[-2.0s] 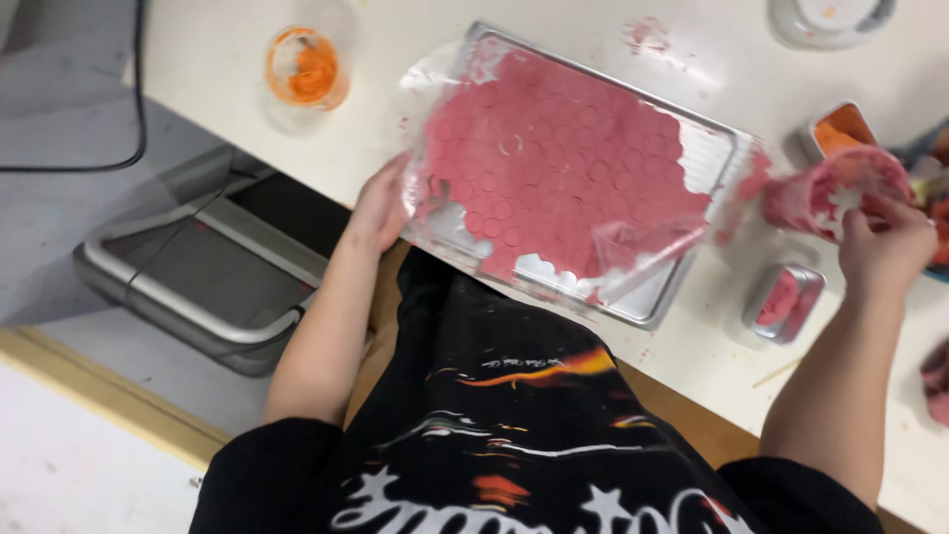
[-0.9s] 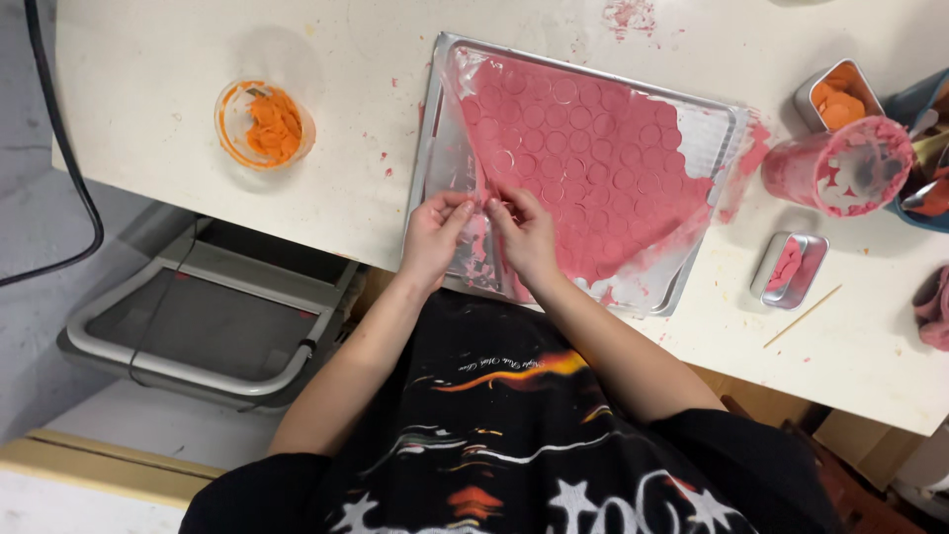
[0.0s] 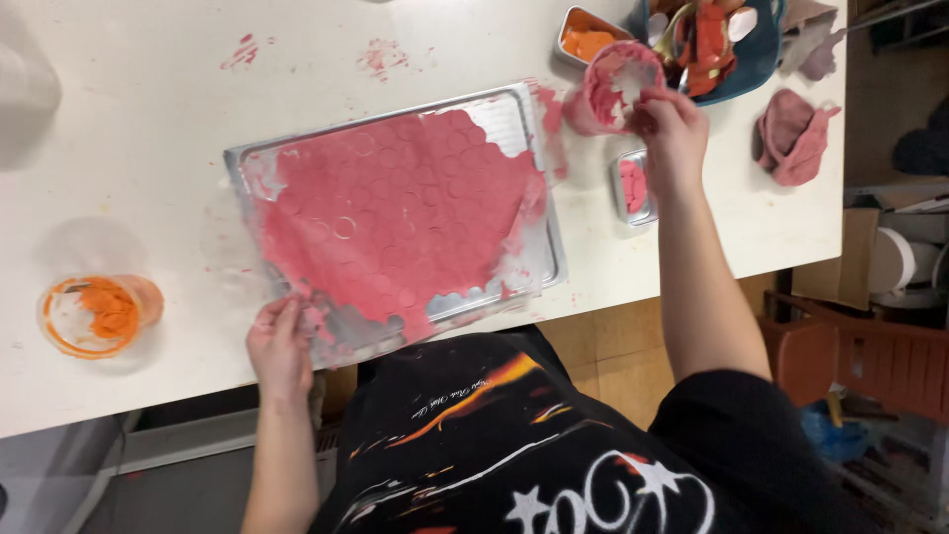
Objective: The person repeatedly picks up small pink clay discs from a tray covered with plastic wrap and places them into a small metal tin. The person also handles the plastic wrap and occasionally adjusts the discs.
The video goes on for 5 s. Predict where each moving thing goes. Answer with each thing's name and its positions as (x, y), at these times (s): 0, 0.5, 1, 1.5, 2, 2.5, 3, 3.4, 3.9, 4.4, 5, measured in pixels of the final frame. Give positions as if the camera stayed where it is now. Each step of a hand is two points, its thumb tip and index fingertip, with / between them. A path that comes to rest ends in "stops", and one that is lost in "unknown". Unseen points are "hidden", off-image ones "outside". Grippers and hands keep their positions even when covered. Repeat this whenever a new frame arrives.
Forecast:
plastic wrap with pink clay sheet: (397, 220) (372, 230) (393, 205) (416, 203) (418, 207) (414, 209) (413, 213) (406, 218) (398, 219) stops
small pink clay disc: hidden hidden hidden hidden hidden (292, 291) (336, 290) (335, 289) (335, 289) (333, 310) (352, 299)
left hand: (291, 304)/(291, 301) (246, 322)/(227, 306) (235, 283)/(249, 278) (279, 288)/(266, 279) (278, 295)/(276, 276) (277, 289)/(276, 261) (282, 286)/(278, 264) (284, 292)/(214, 263) (269, 302)/(225, 278) (317, 311)/(327, 307) (326, 312)/(337, 309)
right hand: (645, 103)/(637, 106) (606, 90)/(596, 104) (388, 288)/(384, 290) (334, 281)/(332, 282) (325, 303)/(324, 287) (286, 305)/(289, 272) (318, 282)/(318, 275) (351, 275)/(354, 273) (335, 293)/(333, 286) (340, 310)/(333, 313) (361, 302)/(358, 290)

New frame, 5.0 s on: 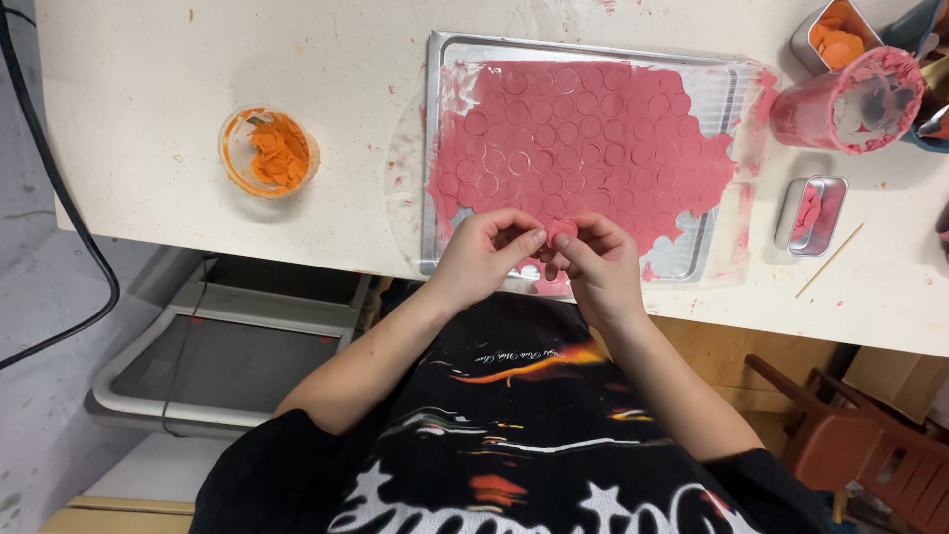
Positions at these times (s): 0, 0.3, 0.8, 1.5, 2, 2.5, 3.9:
small pink clay disc: (560, 231) (576, 248) (619, 268) (717, 275) (767, 289) (813, 289) hidden
left hand: (538, 236)/(544, 236) (551, 239)/(557, 237) (604, 260)/(607, 265) (697, 271)/(696, 269) (752, 288)/(748, 289) (778, 280)/(776, 280) (818, 138)/(803, 130)
right hand: (563, 237)/(563, 224) (575, 253)/(580, 228) (618, 276)/(619, 260) (723, 273)/(719, 268) (773, 285)/(767, 282) (820, 287)/(815, 282) (824, 279)/(826, 267)

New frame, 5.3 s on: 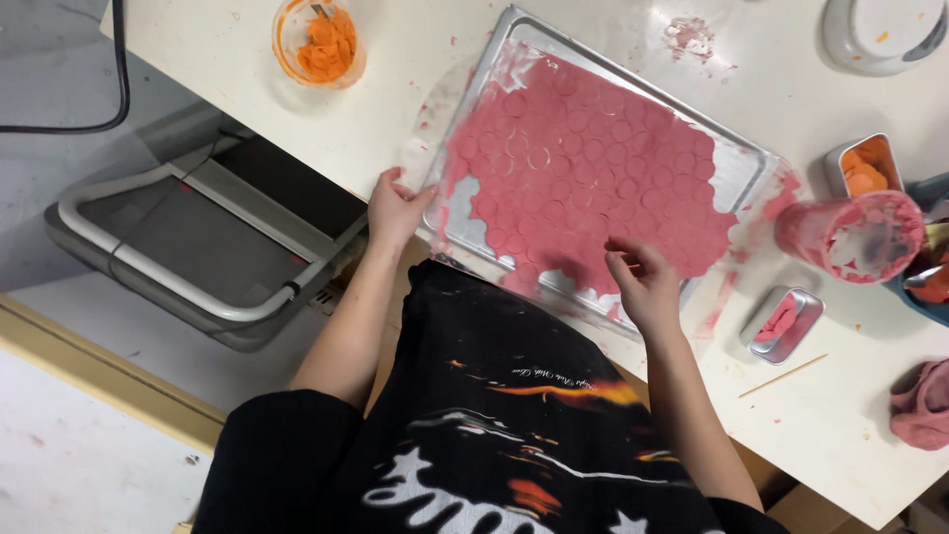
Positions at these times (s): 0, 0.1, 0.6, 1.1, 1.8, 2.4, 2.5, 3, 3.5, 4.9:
plastic wrap with pink clay sheet: (581, 178) (590, 178) (622, 188) (624, 191) (620, 194) (614, 191) (617, 190) (622, 190) (631, 197) (642, 201)
small pink clay disc: hidden hidden hidden hidden (505, 178) (726, 288) (793, 329) (833, 357) hidden hidden
left hand: (434, 191)/(400, 171) (437, 191)/(425, 183) (486, 149)/(489, 147) (492, 143)/(497, 141) (506, 142)/(508, 139) (505, 147)/(505, 139) (501, 155)/(496, 134) (499, 151)/(504, 146) (518, 164)/(516, 165) (523, 148)/(531, 157)
right hand: (611, 256)/(612, 244) (597, 254)/(598, 242) (542, 223)/(539, 214) (507, 198)/(526, 176) (521, 180)/(527, 178) (735, 297)/(729, 290) (798, 338)/(802, 330) (840, 367)/(845, 364) (645, 258)/(646, 249) (552, 171)/(549, 177)

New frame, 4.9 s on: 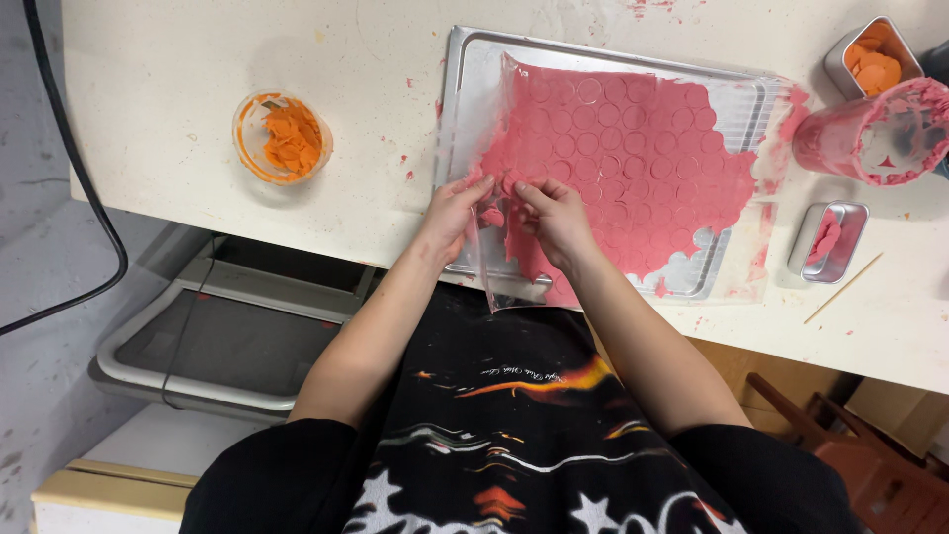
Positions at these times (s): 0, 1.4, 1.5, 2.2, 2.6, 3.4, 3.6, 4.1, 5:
plastic wrap with pink clay sheet: (617, 175) (608, 166) (615, 168) (648, 168) (647, 169) (621, 173) (640, 164) (647, 175) (619, 171)
left hand: (489, 177)/(499, 180) (493, 187)/(486, 174) (498, 186)/(487, 179) (526, 179)/(523, 178) (528, 178)/(529, 180) (512, 175)/(512, 170) (511, 166)/(511, 155) (496, 146)/(507, 143) (482, 149)/(493, 144)
right hand: (523, 185)/(523, 191) (840, 257)/(842, 245) (796, 246)/(795, 234) (566, 190)/(567, 166) (564, 187)/(565, 177) (919, 118)/(938, 120) (851, 102)/(871, 92) (526, 153)/(548, 108) (785, 150)/(780, 149)

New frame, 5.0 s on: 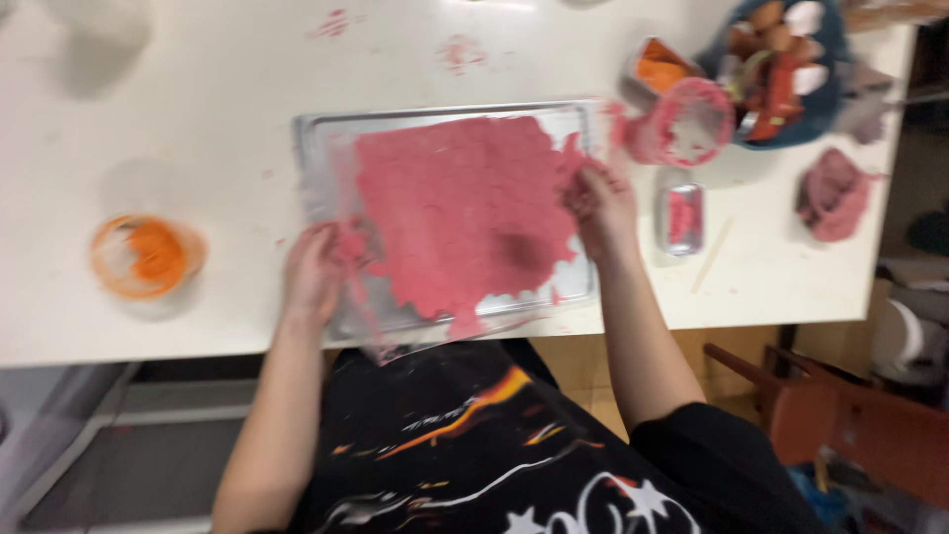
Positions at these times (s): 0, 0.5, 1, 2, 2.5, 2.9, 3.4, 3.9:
plastic wrap with pink clay sheet: (463, 217) (464, 202) (477, 196) (466, 198) (461, 198) (461, 195) (465, 197) (471, 198)
left hand: (326, 228)/(337, 221) (306, 238)/(314, 230) (336, 235)/(352, 225) (338, 250)/(343, 238) (336, 254)/(349, 244) (338, 254)/(351, 244) (340, 254)/(352, 244) (346, 253)/(358, 244)
right hand: (587, 170)/(584, 169) (646, 142)/(651, 125) (356, 270)/(362, 221) (398, 234)/(392, 230) (404, 270)/(402, 242) (402, 266)/(402, 247) (404, 270)/(400, 249) (401, 275)/(394, 253)

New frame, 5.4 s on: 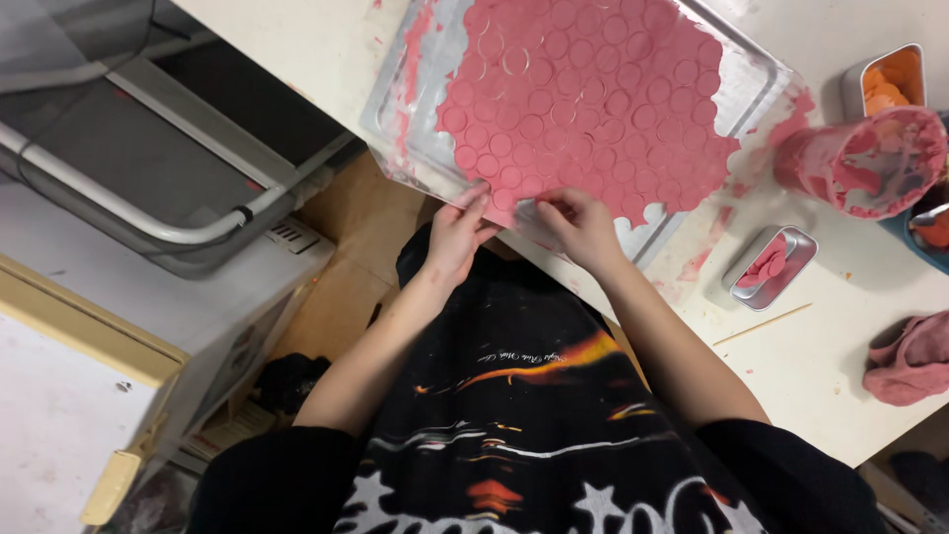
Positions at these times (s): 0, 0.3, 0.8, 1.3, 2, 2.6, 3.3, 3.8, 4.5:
plastic wrap with pink clay sheet: (584, 98) (579, 98) (583, 100) (581, 92) (587, 87) (600, 91) (605, 97) (610, 96) (613, 97)
small pink clay disc: (506, 197) (506, 197) (514, 195) (755, 258) hidden hidden hidden hidden hidden
left hand: (481, 198)/(489, 186) (484, 203)/(492, 187) (494, 206)/(501, 189) (469, 199)/(476, 191) (461, 192)/(474, 194) (491, 198)/(496, 186) (481, 180)/(489, 171) (486, 180)/(494, 172) (489, 186)/(500, 174)
right hand: (542, 205)/(541, 199) (526, 209)/(524, 197) (520, 197)/(522, 205) (767, 264)/(767, 263) (731, 260)/(736, 253) (506, 216)/(522, 189) (510, 204)/(522, 181) (524, 192)/(531, 181) (502, 192)/(512, 174)

